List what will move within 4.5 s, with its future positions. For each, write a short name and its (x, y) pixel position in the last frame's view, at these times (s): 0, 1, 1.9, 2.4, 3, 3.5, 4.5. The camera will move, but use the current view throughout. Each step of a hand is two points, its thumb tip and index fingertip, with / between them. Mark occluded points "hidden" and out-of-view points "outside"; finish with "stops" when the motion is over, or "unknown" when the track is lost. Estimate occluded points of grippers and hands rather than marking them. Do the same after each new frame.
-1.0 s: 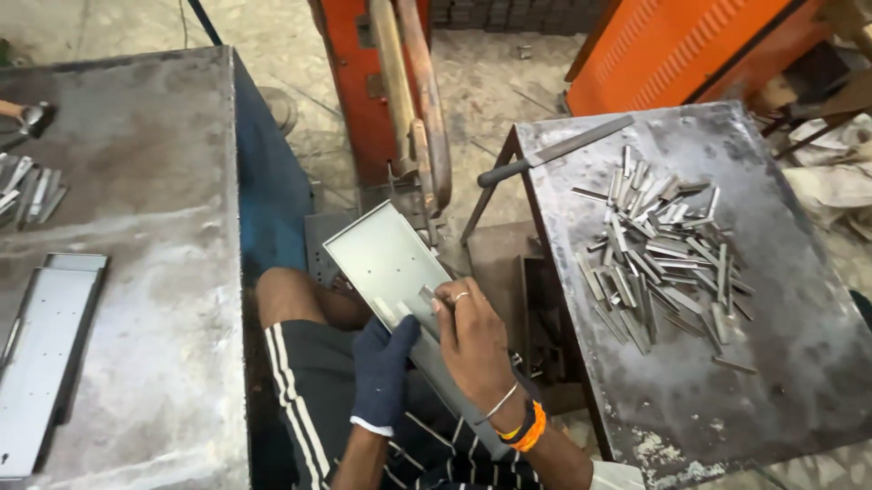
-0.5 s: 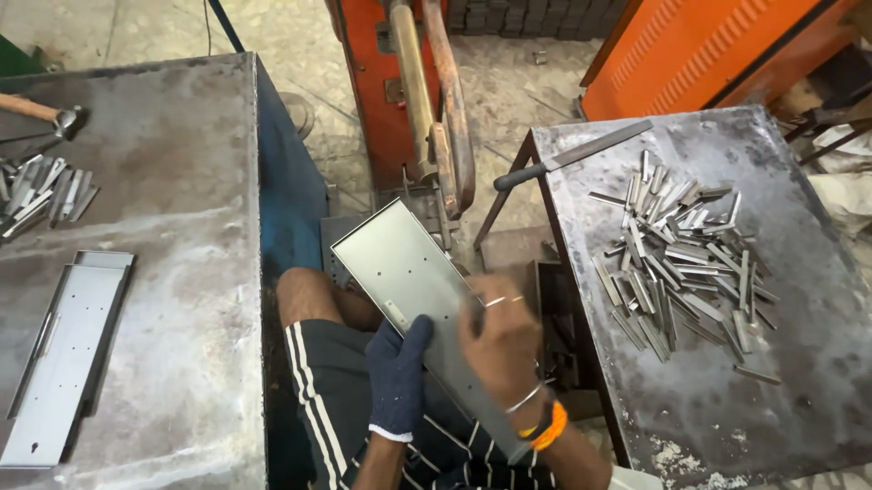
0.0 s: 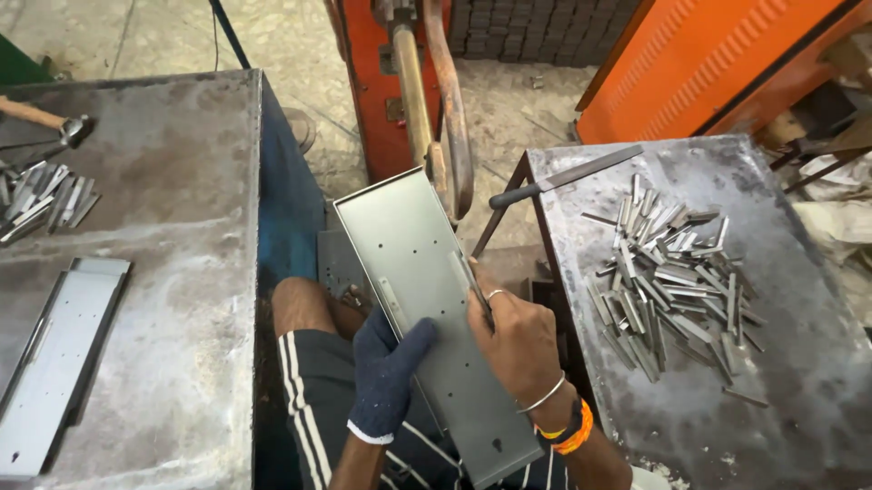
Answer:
long grey metal plate with holes: (436, 324) (441, 297) (425, 251) (417, 270) (210, 458) outside outside
long grey metal plate with holes: (54, 367) (54, 367) (54, 367) (54, 367) (54, 367) (54, 367) (96, 371)
small metal strip: (473, 283) (473, 255) (461, 236) (454, 225) hidden hidden hidden
small metal strip: hidden hidden hidden hidden hidden (252, 430) (289, 386)
left hand: (424, 323)/(423, 302) (435, 296)/(430, 277) (413, 227)/(414, 216) (400, 250)/(402, 234) (231, 435)/(218, 429) outside (196, 356)/(158, 346)
right hand: (470, 297)/(475, 269) (469, 266)/(482, 273) (467, 263)/(479, 259) (458, 285)/(468, 267) (288, 425)/(316, 420) (255, 431)/(274, 433) (295, 387)/(307, 395)

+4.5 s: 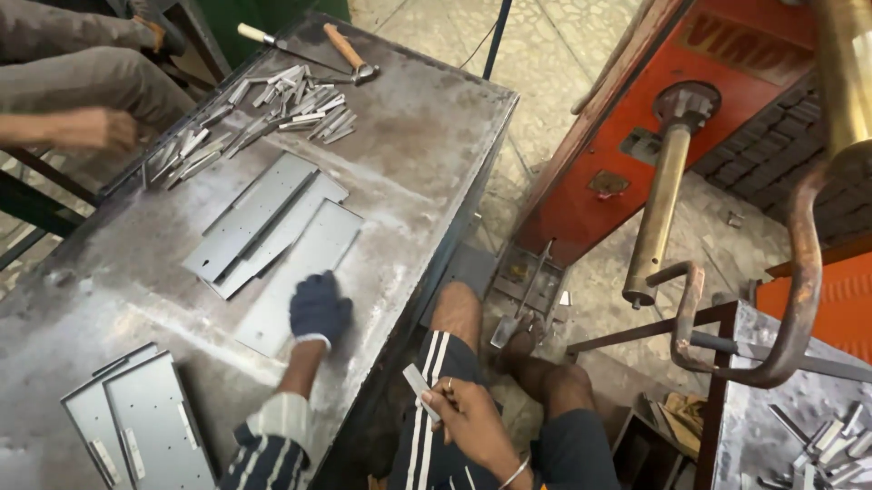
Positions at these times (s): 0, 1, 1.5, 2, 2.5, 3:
long grey metal plate with holes: (300, 276) (381, 292) (525, 359) (608, 445) (585, 431) (586, 433)
small metal strip: (421, 391) (483, 387) (622, 424) outside outside (736, 487)
left hand: (349, 301)/(329, 274) (413, 306)/(351, 261) (502, 322)/(496, 306) (572, 390)/(568, 386) (552, 384)/(549, 376) (556, 387)/(553, 380)
right hand: (427, 396)/(429, 409) (491, 393)/(485, 388) (635, 434)/(627, 418) outside outside outside

